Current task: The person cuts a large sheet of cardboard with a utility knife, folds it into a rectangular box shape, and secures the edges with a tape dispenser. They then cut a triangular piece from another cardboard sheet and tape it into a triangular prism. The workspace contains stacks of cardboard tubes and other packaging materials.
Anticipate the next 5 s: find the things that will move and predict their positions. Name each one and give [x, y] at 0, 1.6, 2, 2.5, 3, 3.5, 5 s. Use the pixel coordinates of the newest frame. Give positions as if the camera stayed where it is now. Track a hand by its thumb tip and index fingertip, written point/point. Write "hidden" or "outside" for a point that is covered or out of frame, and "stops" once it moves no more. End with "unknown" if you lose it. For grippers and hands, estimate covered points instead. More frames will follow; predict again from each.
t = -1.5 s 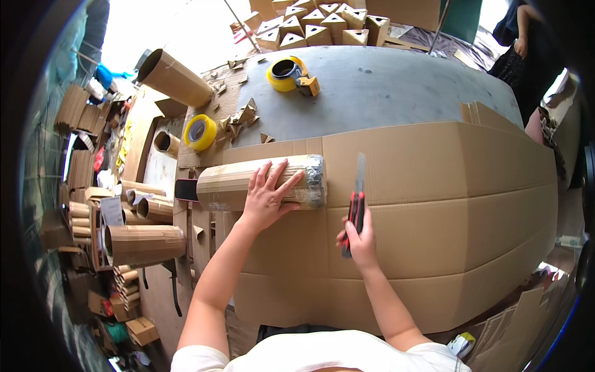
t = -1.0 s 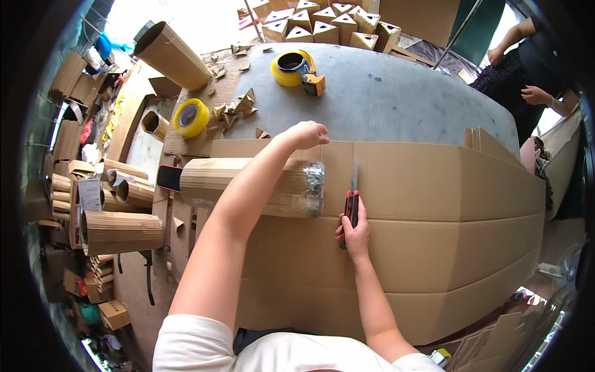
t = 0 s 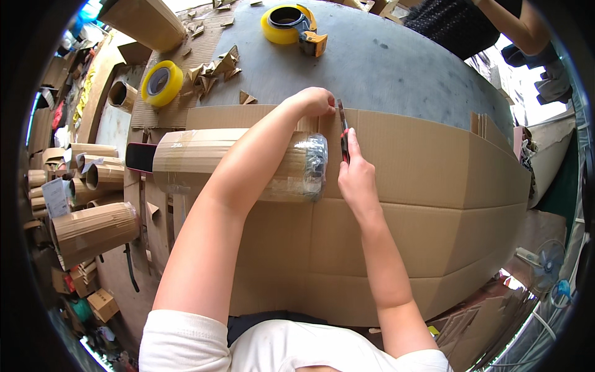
red and black utility knife: [345, 144] [344, 132] [345, 139] [346, 134] [343, 166] [348, 182] [350, 212]
cardboard tube with taped end: [238, 165] [238, 165] [238, 165] [238, 165] [238, 165] [238, 165] [250, 287]
large creased cardboard sheet: [386, 214] [380, 214] [382, 212] [376, 211] [372, 213] [373, 211] [359, 207]
left hand: [332, 113]/[330, 108] [336, 110]/[333, 106] [341, 104]/[337, 103] [341, 108]/[337, 105] [341, 113]/[332, 101] [346, 106]/[337, 92] [316, 258]/[326, 222]
right hand: [348, 162]/[355, 131] [346, 161]/[352, 127] [349, 165]/[354, 129] [351, 156]/[354, 124] [351, 195]/[355, 155] [355, 217]/[356, 176] [344, 226]/[349, 211]

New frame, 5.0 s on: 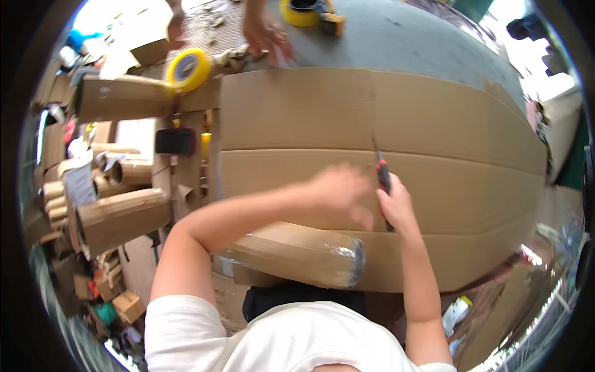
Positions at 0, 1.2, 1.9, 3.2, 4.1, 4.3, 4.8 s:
red and black utility knife: [383, 177] [287, 266] [347, 257] [386, 161] [386, 184] [387, 201] [381, 198]
cardboard tube with taped end: [293, 254] [163, 299] [128, 280] stops
left hand: [355, 222]/[362, 186] [174, 331]/[152, 330] [139, 315]/[113, 310] [342, 63]/[309, 64] [343, 57]/[307, 56] [342, 55]/[308, 55] [339, 54]/[302, 53]
right hand: [379, 190]/[381, 176] [277, 274]/[282, 268] [328, 259]/[336, 247] [390, 179]/[391, 149] [396, 203]/[392, 171] [392, 220]/[392, 188] [391, 217]/[388, 184]

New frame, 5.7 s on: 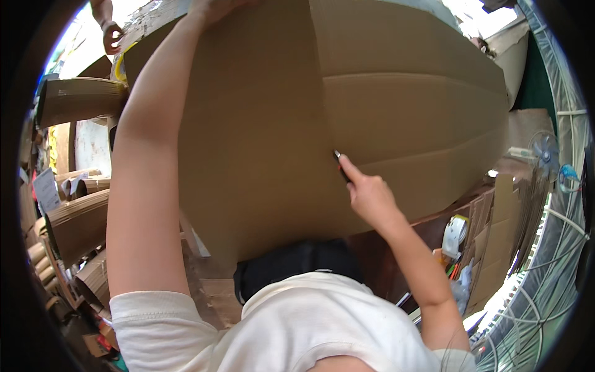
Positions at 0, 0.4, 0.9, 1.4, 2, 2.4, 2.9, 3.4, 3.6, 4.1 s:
red and black utility knife: [344, 170] [347, 175] [351, 215] [345, 218] [345, 230] [344, 219] [348, 249] [370, 274] [378, 287] [422, 239]
smaller rectangular cardboard panel: [246, 130] [250, 132] [252, 138] [247, 142] [246, 135] [247, 131] [247, 134] [243, 128] [238, 129] [279, 147]
left hand: [252, 0]/[222, 12] outside/[226, 1] outside/[219, 5] outside outside outside outside outside outside [253, 128]/[238, 96]
right hand: [354, 188]/[345, 159] [362, 202]/[349, 168] [360, 246]/[354, 217] [356, 252]/[350, 220] [350, 253]/[346, 221] [347, 238]/[344, 206] [347, 272]/[346, 243] [369, 289]/[379, 275] [378, 292]/[382, 283] [404, 244]/[421, 247]

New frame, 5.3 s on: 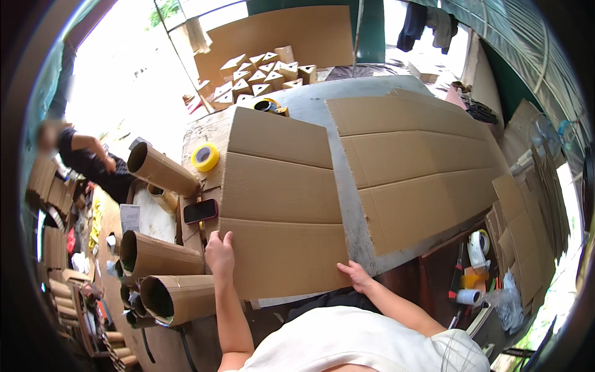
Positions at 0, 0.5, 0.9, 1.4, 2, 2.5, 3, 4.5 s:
smaller rectangular cardboard panel: [282, 205] [306, 216] [275, 226] [284, 197] [279, 233] [260, 224] [244, 250] [238, 234]
left hand: [230, 232]/[222, 234] [265, 249]/[266, 251] [247, 264]/[245, 260] [192, 314]/[175, 311] [250, 321]/[238, 315] [257, 273]/[250, 262] [161, 270]/[165, 258] [135, 260]/[141, 240]
right hand: [339, 264]/[338, 262] [414, 224]/[412, 224] [396, 243]/[391, 240] [345, 248]/[347, 243] [343, 262]/[340, 263] [323, 276]/[322, 279] [324, 227]/[350, 223] [348, 218]/[342, 222]

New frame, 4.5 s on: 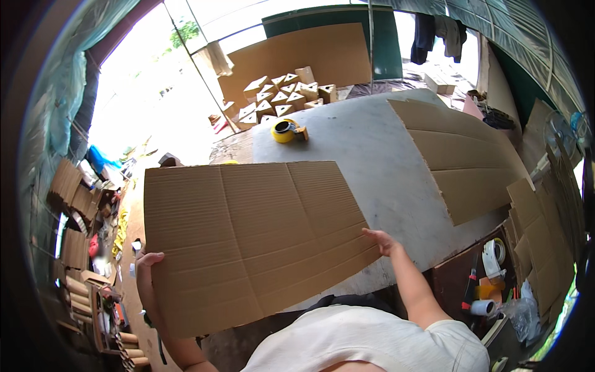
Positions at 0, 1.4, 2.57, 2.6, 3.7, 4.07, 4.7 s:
smaller rectangular cardboard panel: [256, 237] [316, 264] [216, 304] [216, 304] [216, 304] [216, 304] [275, 261]
white paper slip: hidden hidden hidden hidden [155, 297] [191, 220] [239, 235]
left hand: [161, 251]/[168, 235] [373, 276]/[365, 269] [231, 304]/[226, 302] [215, 307]/[207, 305] [149, 317]/[148, 316] [156, 309]/[150, 308] [298, 304]/[296, 301]
right hand: [363, 230]/[359, 234] [355, 221]/[353, 216] [197, 306]/[199, 300] [197, 304]/[199, 299] [204, 310]/[182, 301] [183, 233]/[186, 232] [218, 242]/[217, 236]

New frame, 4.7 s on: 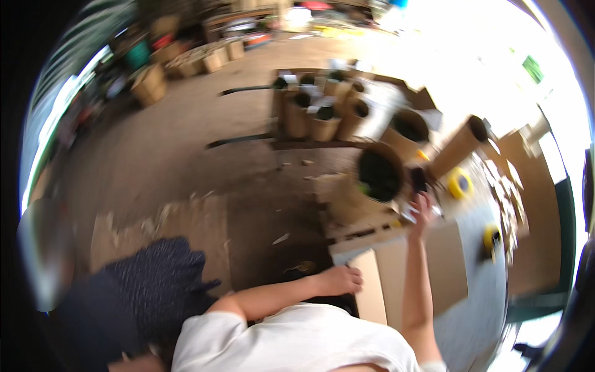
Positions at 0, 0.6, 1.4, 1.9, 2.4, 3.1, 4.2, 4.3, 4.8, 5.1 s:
cardboard tube with taped end: [367, 184] [399, 202] [406, 287] [393, 293] [390, 283] [390, 285] [381, 278] [384, 282] [397, 303] [401, 299]
smaller rectangular cardboard panel: [404, 274] [398, 284] [430, 323] [413, 303] stops
left hand: [351, 290]/[354, 288] [357, 296]/[357, 294] [345, 299]/[355, 290] [372, 281]/[408, 276] [394, 296]/[407, 285] [402, 291]/[406, 283] [388, 243]/[384, 224] [387, 243]/[379, 228] [397, 272]/[397, 251] [398, 269]/[403, 248]
right hand: [418, 201]/[420, 197] [441, 213]/[444, 217] [378, 267]/[393, 247] [394, 291]/[405, 293] [405, 300]/[403, 303] [408, 301]/[405, 305] [413, 328]/[395, 326] [414, 326]/[393, 323] [416, 337]/[399, 326] [416, 341]/[403, 330]

